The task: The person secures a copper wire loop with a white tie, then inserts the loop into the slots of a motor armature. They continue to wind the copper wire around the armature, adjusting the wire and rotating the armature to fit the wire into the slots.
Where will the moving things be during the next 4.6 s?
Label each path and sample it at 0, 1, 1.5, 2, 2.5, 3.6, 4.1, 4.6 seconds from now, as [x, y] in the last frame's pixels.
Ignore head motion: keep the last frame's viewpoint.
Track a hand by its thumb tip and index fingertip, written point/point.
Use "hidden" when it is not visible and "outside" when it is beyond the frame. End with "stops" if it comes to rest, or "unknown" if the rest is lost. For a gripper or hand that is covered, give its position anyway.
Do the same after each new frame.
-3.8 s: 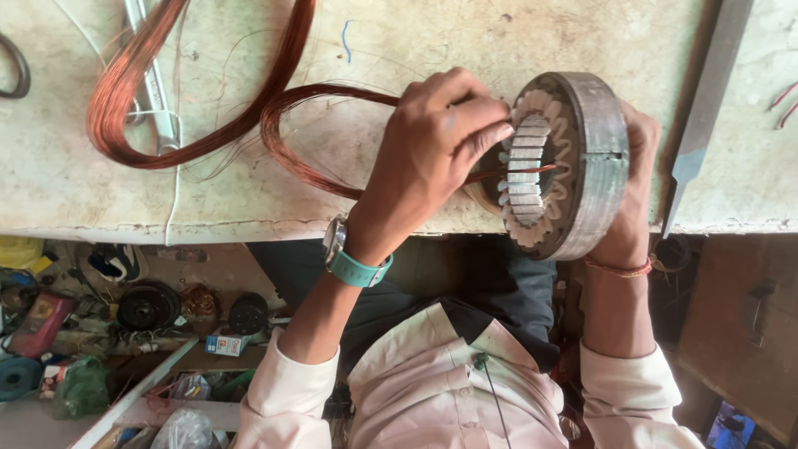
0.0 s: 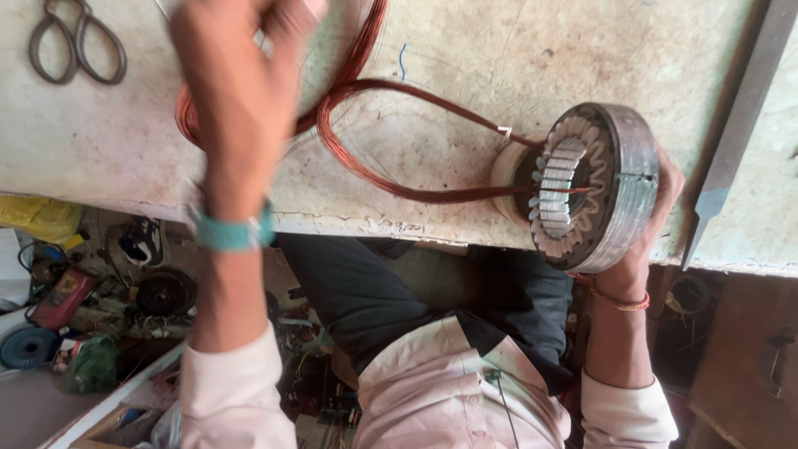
round slotted metal motor stator: [595, 187] [594, 191] [607, 187] [613, 189] [604, 192] [594, 190] [598, 181] [586, 192]
small white insulation strip: [263, 42] [532, 193] [550, 191] [564, 194] [539, 195] [551, 188] [559, 179] hidden
left hand: [310, 20]/outside [507, 203]/[525, 178] [522, 192]/[535, 178] [508, 190]/[541, 180] [496, 193]/[515, 180] [495, 216]/[530, 184] unknown
right hand: [607, 185]/[647, 148] [603, 190]/[630, 146] [611, 195]/[631, 161] [644, 203]/[628, 174] [624, 211]/[650, 186] [582, 215]/[637, 181] [603, 207]/[636, 180] [584, 207]/[596, 175]

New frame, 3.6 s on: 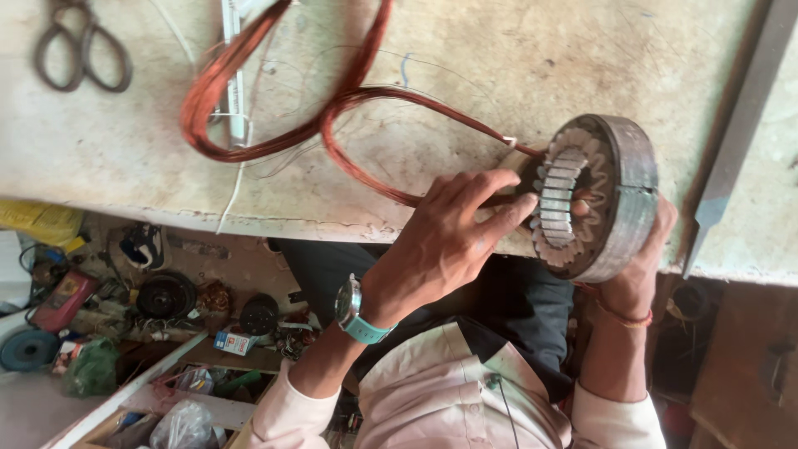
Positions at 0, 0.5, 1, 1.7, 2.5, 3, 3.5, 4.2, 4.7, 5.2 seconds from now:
round slotted metal motor stator: [595, 197] [599, 187] [587, 199] [555, 204] [556, 210] [575, 206] [589, 202] [568, 223] [546, 223] [499, 228]
right hand: [583, 222]/[637, 188] [604, 214]/[637, 187] [585, 214]/[597, 182] [567, 168]/[582, 147] [567, 207]/[582, 180] [589, 197]/[600, 165] [604, 219]/[619, 192] [562, 247]/[581, 225] [564, 238]/[578, 205] [533, 204]/[550, 171]

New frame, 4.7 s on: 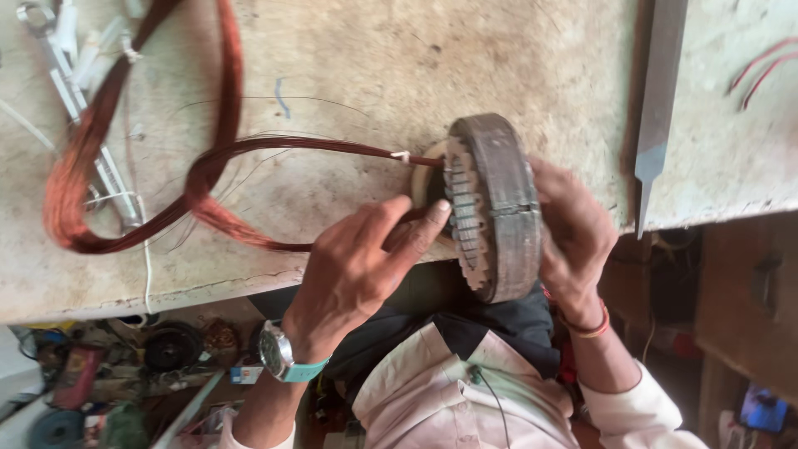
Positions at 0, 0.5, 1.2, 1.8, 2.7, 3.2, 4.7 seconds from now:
round slotted metal motor stator: [493, 207] [443, 227] [404, 263] [384, 289] [384, 283] [385, 281] [626, 201]
smaller copper wire loop with white tie: [312, 192] [290, 196] [274, 197] [259, 198] [261, 198] [252, 201] [370, 182]
left hand: [400, 229]/[443, 206] [380, 242]/[418, 225] [403, 264]/[384, 231] [405, 285]/[384, 256] [396, 289]/[373, 260] [388, 278]/[364, 251] [461, 219]/[468, 201]
right hand: [515, 218]/[522, 179] [472, 193]/[478, 157] [451, 256]/[458, 227] [446, 280]/[448, 256] [442, 267]/[451, 236] [437, 272]/[446, 242] [597, 203]/[584, 199]

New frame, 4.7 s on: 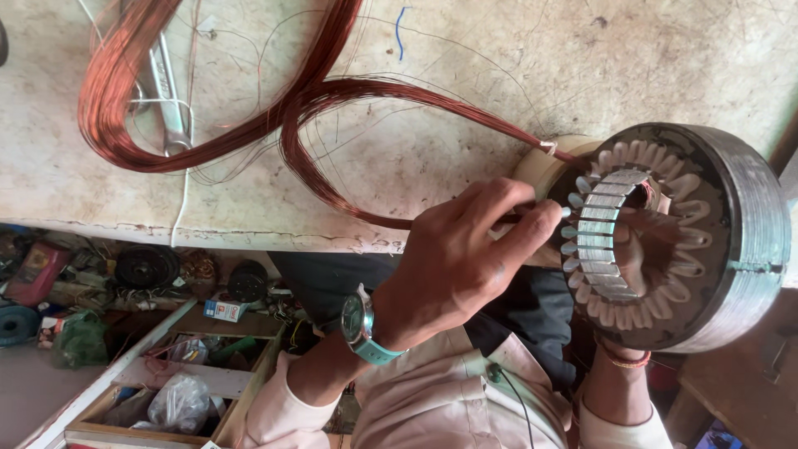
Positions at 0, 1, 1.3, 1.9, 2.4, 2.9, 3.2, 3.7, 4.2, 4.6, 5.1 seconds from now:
round slotted metal motor stator: [675, 237] [684, 237] [686, 233] [652, 213] [611, 210] [529, 205] [537, 201] [602, 186] [625, 177] [618, 172] [635, 210]
smaller copper wire loop with white tie: [424, 152] [424, 143] [429, 145] [416, 155] [397, 151] [357, 146] [358, 144] [417, 148] stops
small white insulation strip: [571, 212] [585, 201] [580, 203] [569, 208] hidden hidden hidden hidden hidden hidden hidden
left hand: [529, 221]/[551, 205] [563, 240]/[561, 210] [557, 228]/[566, 209] [497, 225]/[544, 204] [492, 207]/[533, 196] [446, 218]/[489, 195] [436, 209]/[490, 188] outside outside [545, 332]/[567, 327] [479, 188]/[530, 168]
right hand: [642, 231]/[631, 224] [657, 235]/[665, 224] [661, 245]/[660, 227] [609, 190]/[551, 206] [565, 236]/[595, 186] [530, 216]/[548, 199] [533, 214]/[557, 191] [559, 240]/[645, 187] [571, 220]/[691, 202] [567, 215]/[682, 194] [640, 269]/[668, 247]

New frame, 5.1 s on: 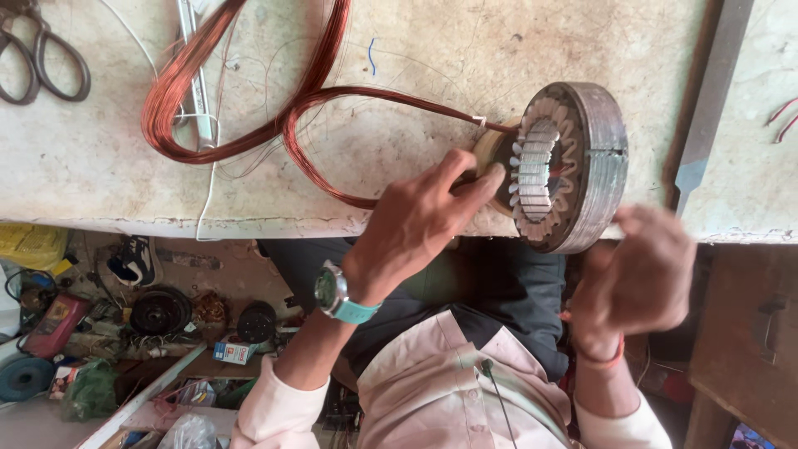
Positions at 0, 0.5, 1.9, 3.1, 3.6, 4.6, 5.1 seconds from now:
round slotted metal motor stator: [569, 167] [569, 167] [569, 167] [569, 167] [575, 165] [584, 163] [595, 166]
smaller copper wire loop with white tie: [393, 146] [382, 178] [443, 219] [451, 206] [457, 217] [502, 222] [515, 214]
left hand: [457, 190]/[495, 164] [397, 260]/[377, 236] [402, 138]/[439, 128] [433, 141]/[461, 166] [492, 165]/[504, 176] [570, 146]/[550, 134] [520, 147]/[529, 130]
right hand: [598, 238]/[619, 217] [450, 269]/[462, 247] [463, 294]/[450, 279] [481, 302]/[490, 263] [590, 229]/[625, 144] [566, 188]/[578, 155] [592, 167]/[615, 146]

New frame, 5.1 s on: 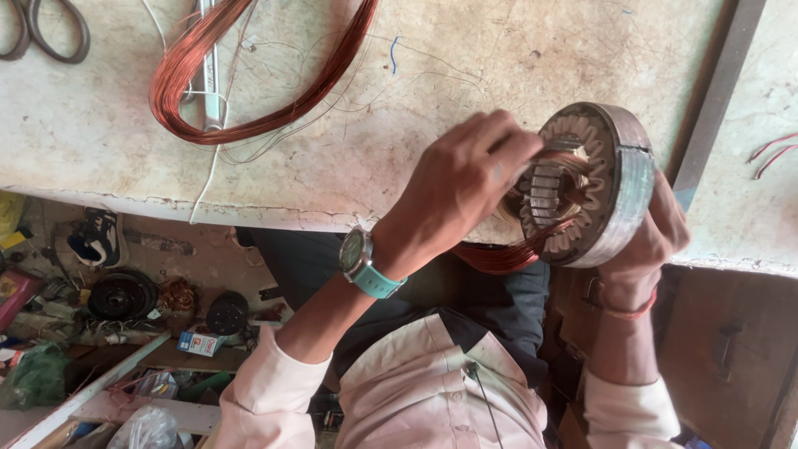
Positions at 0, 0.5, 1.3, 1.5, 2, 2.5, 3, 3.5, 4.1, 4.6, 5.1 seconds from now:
left hand: [522, 160]/[533, 144] [524, 165]/[532, 148] [534, 166]/[548, 151] [535, 170]/[546, 150] [532, 164]/[549, 155] [528, 162]/[533, 158] [527, 171]/[539, 156] [520, 159]/[544, 140] [516, 156]/[543, 140] [512, 148]/[535, 138] [515, 147]/[544, 136]
right hand: [585, 185]/[608, 168] [573, 186]/[601, 160] [583, 179]/[626, 151] [567, 189]/[592, 160] [581, 186]/[609, 160] [598, 177]/[615, 159] [583, 200]/[631, 160] [589, 182]/[612, 161] [595, 191]/[609, 186] [591, 187]/[610, 192] [585, 172]/[604, 177]

